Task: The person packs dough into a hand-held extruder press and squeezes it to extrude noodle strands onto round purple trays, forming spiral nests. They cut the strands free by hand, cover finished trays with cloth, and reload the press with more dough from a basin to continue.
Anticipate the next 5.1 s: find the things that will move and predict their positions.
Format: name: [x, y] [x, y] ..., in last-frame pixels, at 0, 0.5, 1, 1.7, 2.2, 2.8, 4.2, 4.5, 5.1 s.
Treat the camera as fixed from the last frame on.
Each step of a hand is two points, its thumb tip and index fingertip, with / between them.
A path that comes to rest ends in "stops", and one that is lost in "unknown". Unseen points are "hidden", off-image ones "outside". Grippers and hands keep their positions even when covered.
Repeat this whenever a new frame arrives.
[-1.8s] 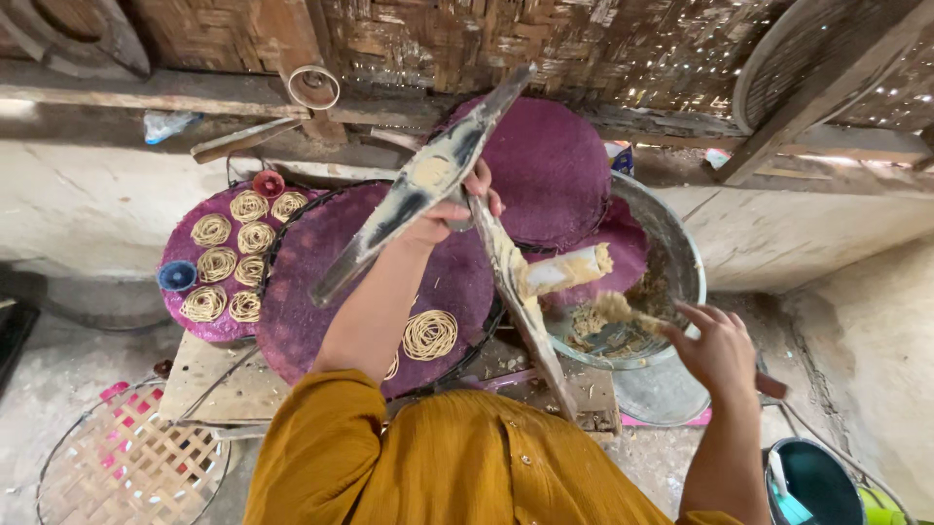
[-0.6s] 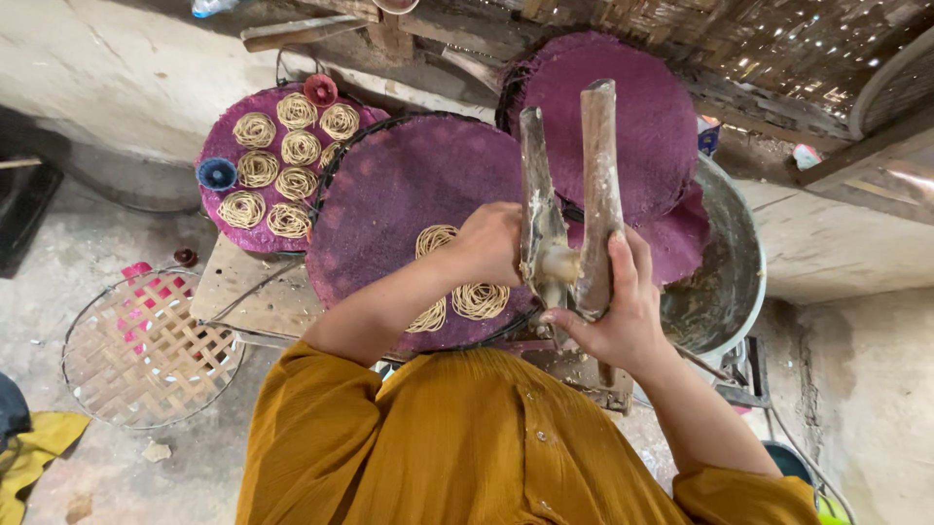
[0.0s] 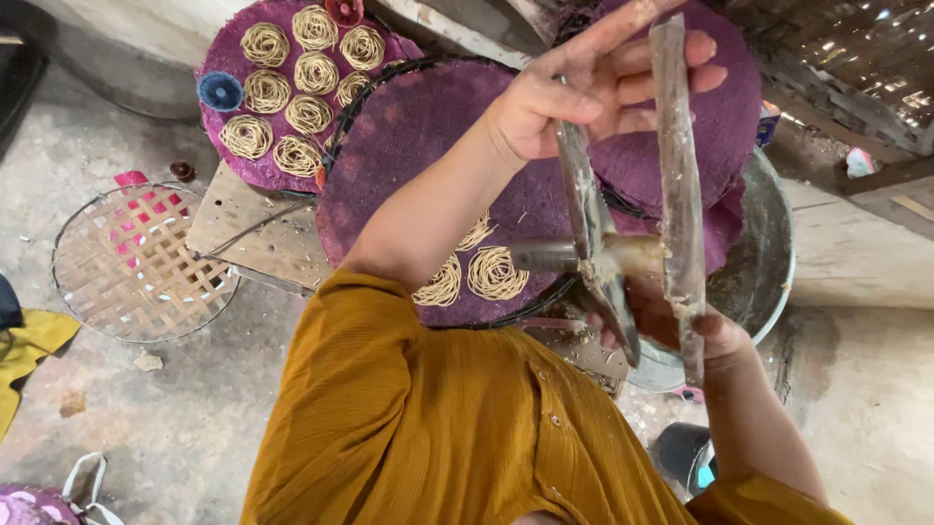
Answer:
dark two-handled press barrel with metal nozzle: [588, 251] [583, 231] [590, 232] [586, 237] [583, 178] [542, 145] [592, 146] [590, 159] [596, 160]
wooden press handle with white plunger: [679, 233] [632, 215] [638, 233] [629, 242] [629, 169] [576, 125] [627, 129] [616, 142] [623, 125]
left hand: [591, 104]/[670, 0] [520, 22]/[565, 59] [517, 17]/[559, 66] [542, 54]/[574, 100] outside/[570, 8] outside outside outside outside
right hand: [713, 333]/[606, 271] [671, 289]/[611, 277] [679, 326]/[644, 300] [657, 325]/[635, 300] [672, 261]/[626, 248] [626, 197]/[619, 198] [679, 188]/[656, 196] [669, 197]/[655, 221] [679, 188]/[679, 177]

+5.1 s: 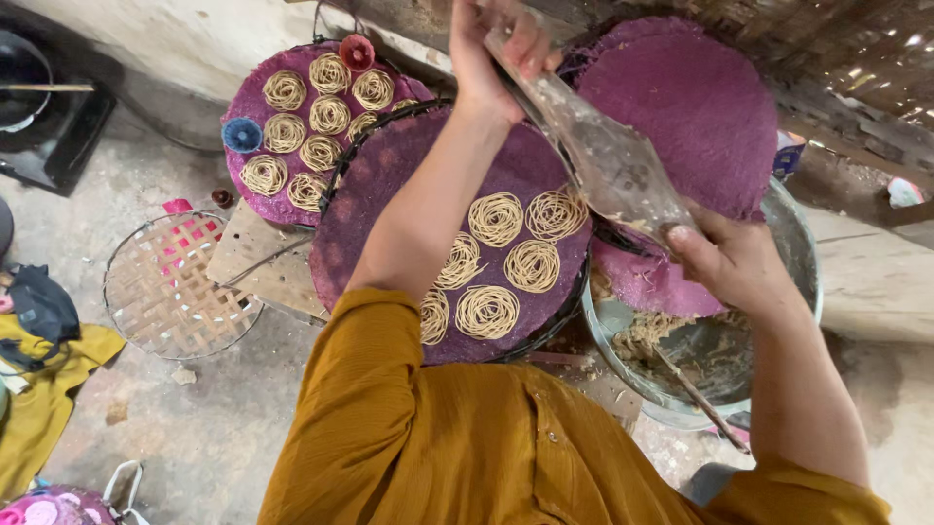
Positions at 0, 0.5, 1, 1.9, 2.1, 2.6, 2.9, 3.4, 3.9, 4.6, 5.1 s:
dark two-handled press barrel with metal nozzle: [590, 201] [586, 216] [580, 203] [423, 218] [336, 250] [321, 280] [536, 260] [720, 352] [702, 329] [587, 298] [584, 285]
wooden press handle with white plunger: [616, 168] [615, 210] [610, 201] [432, 196] [342, 234] [306, 266] [566, 241] [780, 408] [759, 373] [728, 321] [715, 300]
long wooden dough spatula: [692, 389] [692, 389] [692, 389] [692, 389] [692, 389] [692, 389] [692, 389] [692, 389] [692, 389] [711, 385] [766, 339]
left hand: outside [493, 55]/[561, 41] [565, 182]/[561, 193] [460, 209]/[458, 177] [377, 239]/[368, 210] [328, 272]/[322, 228] [550, 282]/[531, 262] [679, 350]/[663, 347] [694, 348]/[713, 302] [642, 326]/[652, 286] [633, 311]/[641, 270]
right hand: [679, 230]/[682, 216] [667, 274]/[661, 256] [656, 265]/[658, 244] [588, 222]/[593, 231] [573, 228]/[580, 226] [599, 239]/[594, 217] [666, 262]/[705, 206] [764, 399]/[796, 383] unknown

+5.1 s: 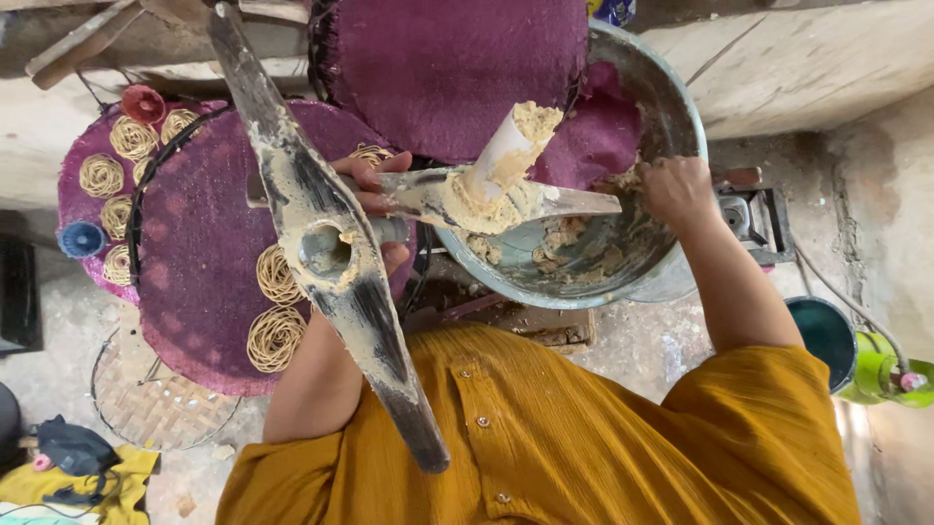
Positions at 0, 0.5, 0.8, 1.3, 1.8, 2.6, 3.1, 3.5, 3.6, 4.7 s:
dark two-handled press barrel with metal nozzle: [327, 251] [332, 245] [346, 245] [365, 227] [418, 213] [441, 213] [450, 213] [453, 218] [452, 219] [432, 182]
wooden press handle with white plunger: [485, 197] [488, 194] [497, 198] [501, 189] [520, 191] [526, 192] [530, 195] [532, 199] [532, 201] [483, 226]
long wooden dough spatula: [671, 184] [652, 199] [676, 191] [684, 188] [684, 215] [702, 213] [711, 216] [673, 234] [672, 236] [717, 212]
left hand: [410, 248]/[382, 206] [418, 244]/[396, 205] [432, 245]/[409, 210] [442, 222]/[417, 175] [474, 234]/[460, 167] [463, 227]/[468, 148] [481, 221]/[484, 149] [483, 231]/[485, 160] [480, 225]/[486, 157] [440, 210]/[434, 165]
right hand: [642, 183]/[650, 187] [633, 207]/[637, 213] [648, 194]/[661, 203] [662, 190]/[675, 199] [664, 222]/[663, 222] [691, 222]/[701, 229] [694, 229]/[705, 239] [660, 240]/[662, 243] [659, 242]/[662, 247] [743, 238]/[735, 201]

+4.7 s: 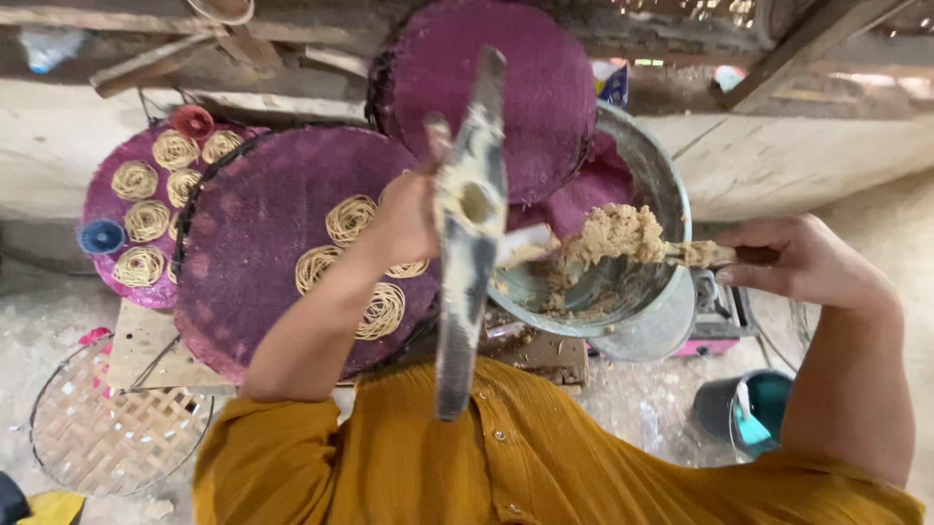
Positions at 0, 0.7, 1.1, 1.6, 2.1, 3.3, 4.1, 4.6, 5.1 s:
dark two-handled press barrel with metal nozzle: [471, 207] [541, 216] [535, 193] [535, 209] [539, 213] [541, 197] [528, 220] [521, 224] [531, 190]
wooden press handle with white plunger: [511, 248] [510, 247] [508, 235] [506, 249] [509, 249] [517, 231] [511, 211] [493, 255] [514, 207]
long wooden dough spatula: [700, 254] [686, 205] [786, 192] [694, 221] [731, 208] [612, 240] [731, 201] [643, 241] [592, 236]
left hand: [476, 231]/[474, 194] [508, 231]/[510, 211] [505, 196]/[505, 181] [517, 208]/[513, 196] [514, 209]/[510, 201] [508, 202]/[510, 184] [515, 223]/[521, 205] [504, 222]/[503, 204] [511, 194]/[504, 182]
right hand: [721, 276]/[713, 248] [606, 214]/[610, 218] [712, 178]/[735, 181] [637, 225]/[636, 218] [644, 215]/[656, 211] [594, 234]/[611, 231] [677, 223]/[697, 203] [573, 237]/[572, 227] [595, 241]/[605, 236]

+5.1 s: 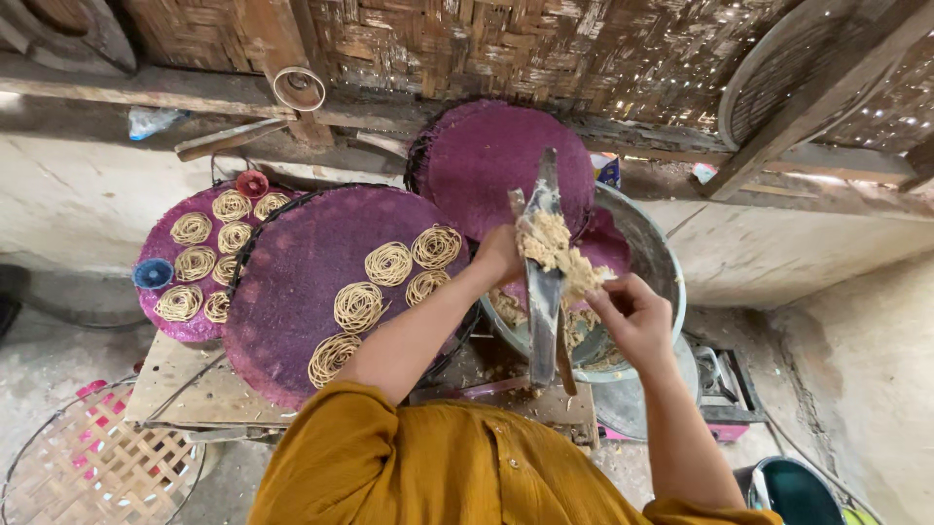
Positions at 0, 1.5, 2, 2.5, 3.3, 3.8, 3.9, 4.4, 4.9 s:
dark two-handled press barrel with metal nozzle: [544, 255] [511, 257] [364, 263] [332, 300] [276, 304] [305, 293] [308, 295] [301, 306] [297, 315]
wooden press handle with white plunger: [528, 270] [516, 305] [469, 336] [427, 244] [323, 238] [331, 246] [337, 257] [335, 271] [337, 290]
long wooden dough spatula: [601, 292] [687, 336] [598, 360] stops
left hand: [526, 257]/[520, 248] [508, 258]/[507, 255] [405, 290]/[413, 256] [351, 317]/[349, 281] [164, 269]/[179, 143] [146, 190]/[192, 171] [145, 200]/[185, 193] [96, 208]/[144, 210] [91, 228]/[141, 240]
right hand: [604, 295]/[613, 292] [677, 351]/[687, 342] [548, 331]/[475, 328] [433, 323]/[444, 231] [436, 300]/[372, 312] [404, 283]/[393, 296] [411, 293]/[402, 299] [447, 320]/[434, 315] [453, 342]/[438, 330]

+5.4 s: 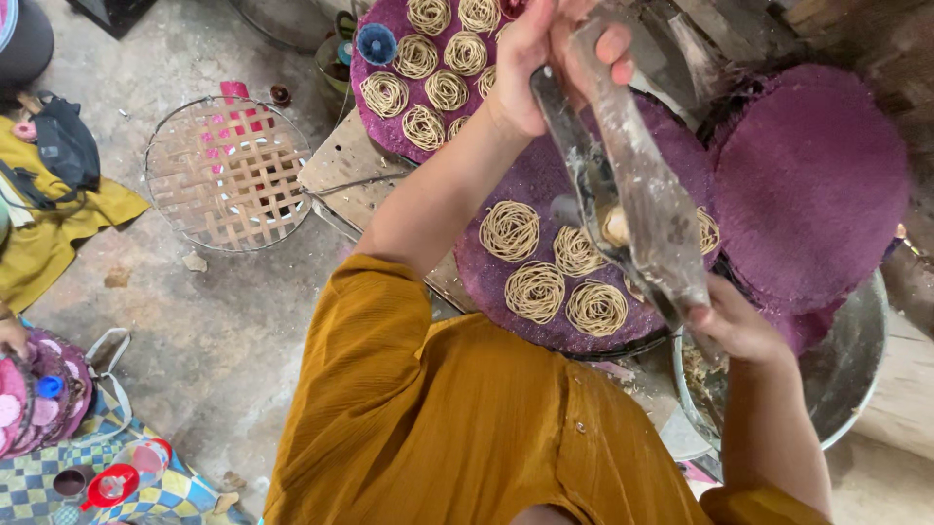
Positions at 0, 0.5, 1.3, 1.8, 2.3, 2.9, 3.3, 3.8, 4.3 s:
dark two-handled press barrel with metal nozzle: [598, 209] [606, 181] [591, 165] [612, 173] [599, 149] [559, 108] [559, 103] [550, 148] [625, 127]
wooden press handle with white plunger: [652, 201] [654, 175] [635, 171] [647, 178] [643, 133] [591, 99] [589, 100] [578, 150] [658, 116]
left hand: outside/[605, 10] outside outside outside outside outside outside outside outside
right hand: [702, 318]/[657, 277] [696, 260]/[657, 253] [662, 260]/[653, 238] [670, 262]/[667, 243] [688, 220]/[640, 234] [647, 172]/[631, 197] [643, 179]/[642, 149] [623, 208]/[623, 187] [673, 215]/[650, 200]

